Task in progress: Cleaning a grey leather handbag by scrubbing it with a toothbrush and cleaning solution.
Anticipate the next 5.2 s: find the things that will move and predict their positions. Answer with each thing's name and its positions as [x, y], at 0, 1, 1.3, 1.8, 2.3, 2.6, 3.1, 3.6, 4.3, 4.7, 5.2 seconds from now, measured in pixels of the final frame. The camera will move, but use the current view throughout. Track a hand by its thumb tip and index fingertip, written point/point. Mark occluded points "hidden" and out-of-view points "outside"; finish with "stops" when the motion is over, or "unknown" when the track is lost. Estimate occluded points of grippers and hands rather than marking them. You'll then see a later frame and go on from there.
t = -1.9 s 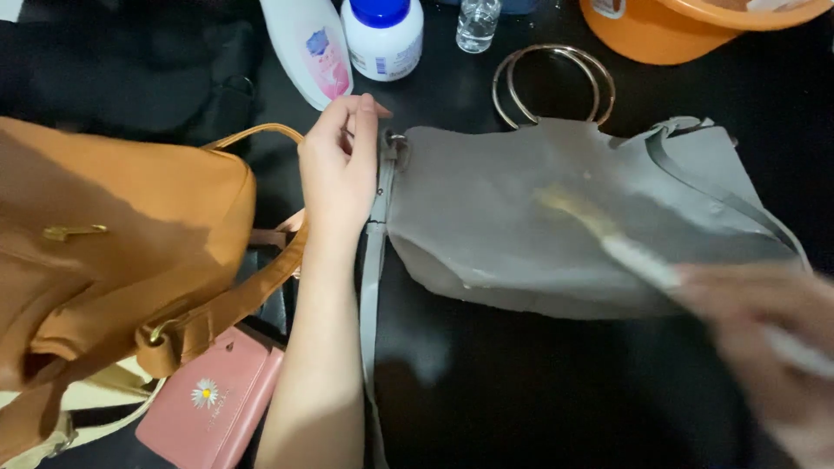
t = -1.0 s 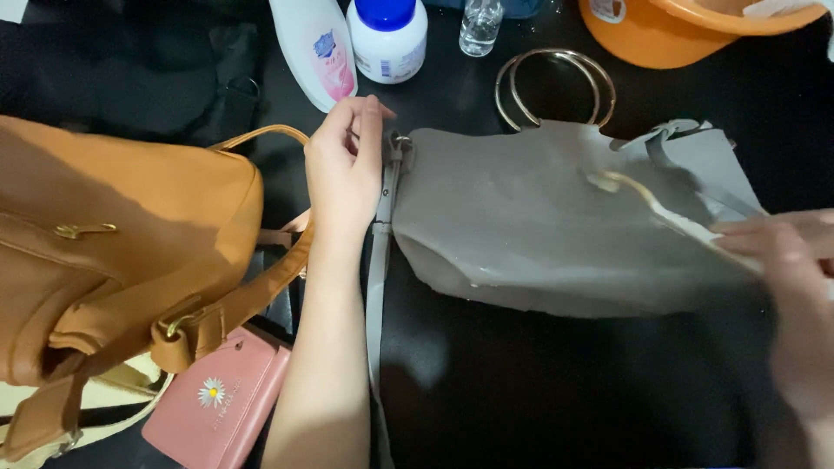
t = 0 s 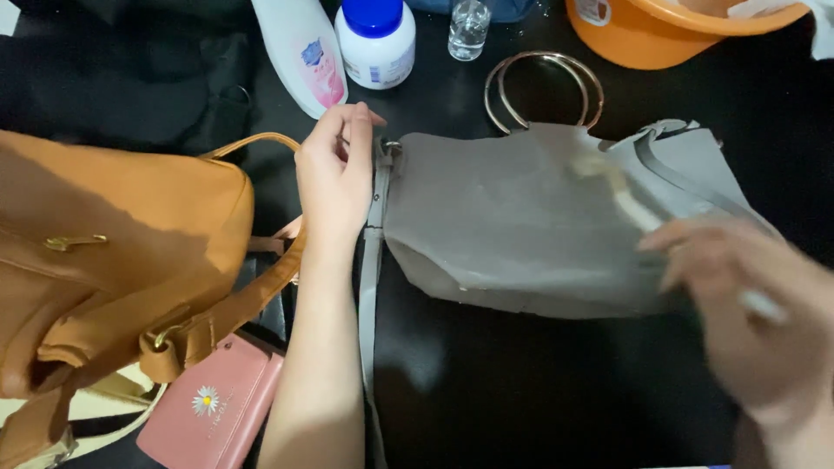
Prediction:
white and yellow toothbrush: [655, 228] [684, 241] [649, 244] [597, 279] [663, 237] [639, 231] [624, 233] [597, 185] [596, 186] [575, 197] [574, 159]
left hand: [362, 108]/[382, 128] [362, 111]/[383, 131] [360, 112]/[384, 130] [362, 110]/[384, 132] [365, 110]/[387, 132] [364, 109]/[386, 130] [361, 105]/[384, 126] [354, 107]/[377, 119] [346, 133]/[359, 157] [350, 137]/[358, 159] [352, 132]/[365, 154]
right hand: [694, 245]/[668, 288] [703, 234]/[673, 262] [654, 268]/[659, 251] [612, 300]/[584, 298] [691, 229]/[659, 238] [664, 236]/[673, 224] [645, 242]/[667, 234] [638, 210]/[615, 192] [636, 212]/[622, 196] [620, 200]/[604, 186] [622, 185]/[603, 172]

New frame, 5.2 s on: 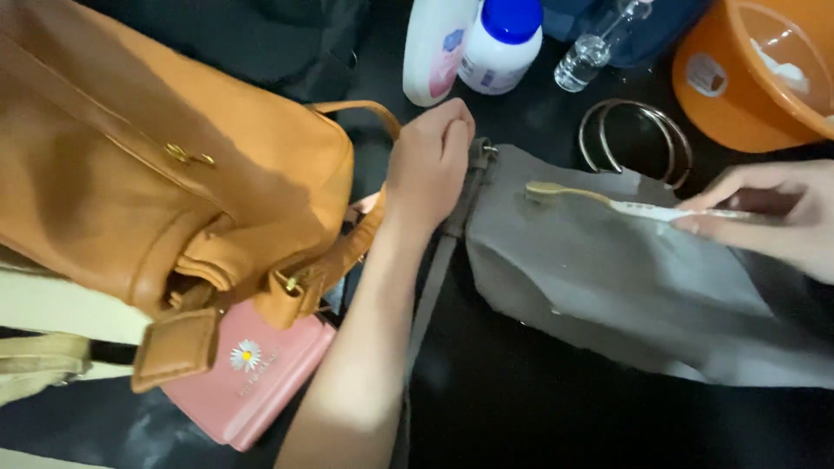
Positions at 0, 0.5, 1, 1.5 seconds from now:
white and yellow toothbrush: [645, 210] [663, 252] [725, 242] [723, 242]
right hand: [688, 247]/[671, 229] [712, 265]/[696, 243] [755, 276]/[747, 256] [763, 283]/[737, 256]

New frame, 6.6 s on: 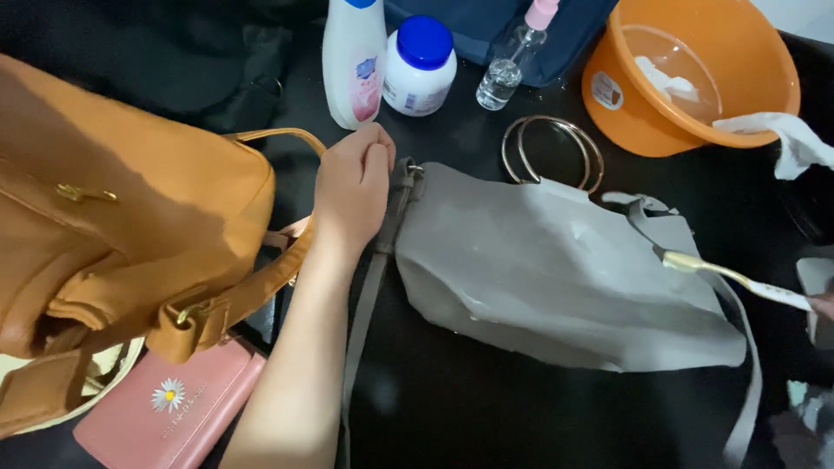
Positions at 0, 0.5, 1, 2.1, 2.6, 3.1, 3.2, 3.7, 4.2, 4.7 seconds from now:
white and yellow toothbrush: hidden hidden [713, 304] [711, 310] [694, 284] [718, 311] [722, 316] [695, 265] [690, 283] [713, 295]

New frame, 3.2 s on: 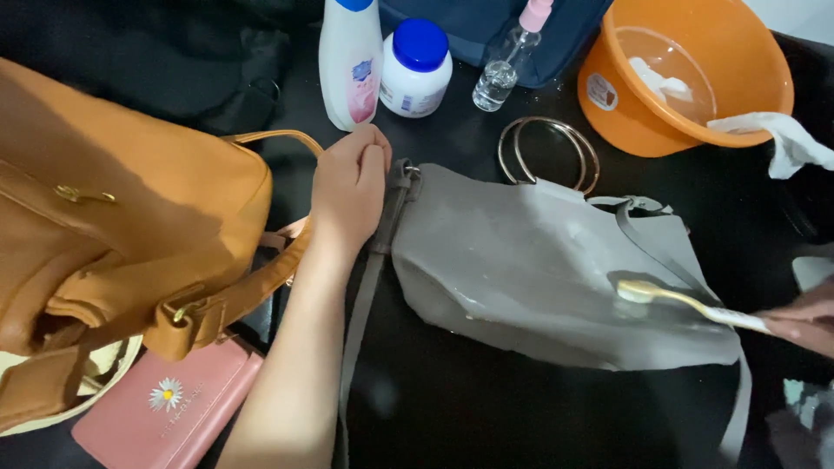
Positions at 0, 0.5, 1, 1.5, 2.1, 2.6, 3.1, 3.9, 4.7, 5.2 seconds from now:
white and yellow toothbrush: [721, 315] [692, 264] [685, 282] [709, 294] [612, 230] [633, 246] [661, 227] [631, 221] [551, 235] [629, 243]
right hand: [765, 319]/[753, 312] [743, 285]/[730, 271] [731, 294]/[712, 282] [754, 300]/[733, 286] [661, 249]/[645, 234] [680, 262]/[656, 245] [701, 238]/[682, 224] [671, 237]/[655, 221] [603, 261]/[581, 244] [672, 263]/[653, 246]

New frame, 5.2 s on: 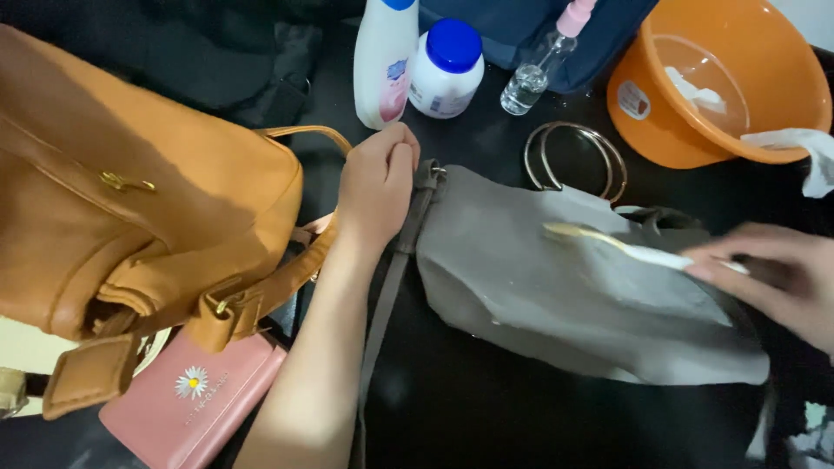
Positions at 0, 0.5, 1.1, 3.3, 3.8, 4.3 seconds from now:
white and yellow toothbrush: [650, 255] [625, 289] [598, 245] hidden hidden [701, 243]
left hand: [399, 147]/[404, 172] [398, 148]/[405, 170] [398, 144]/[405, 168] [400, 145]/[417, 172] [400, 147]/[418, 171] [405, 150]/[430, 164]
right hand: [694, 277]/[675, 259] [679, 314]/[647, 298] [646, 273]/[623, 260] unknown

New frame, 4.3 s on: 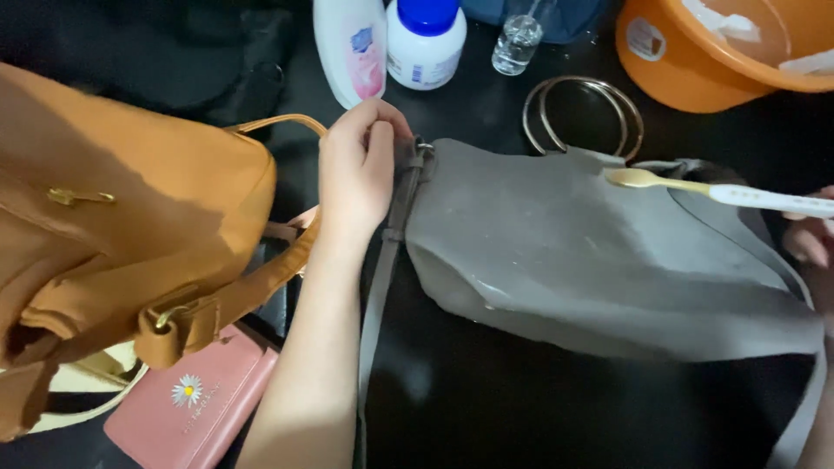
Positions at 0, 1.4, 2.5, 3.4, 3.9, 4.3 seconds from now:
white and yellow toothbrush: [736, 195] [714, 215] [716, 209] [732, 216] [765, 200] [759, 203]
left hand: [377, 130]/[407, 141] [402, 117]/[429, 116] [402, 121]/[426, 120] [398, 118]/[419, 119] [396, 114]/[413, 115] [396, 112]/[412, 111]
right hand: [833, 211]/[802, 193] [796, 212]/[788, 206] outside/[792, 200] outside/[810, 205] outside/[830, 196] outside/[827, 204]

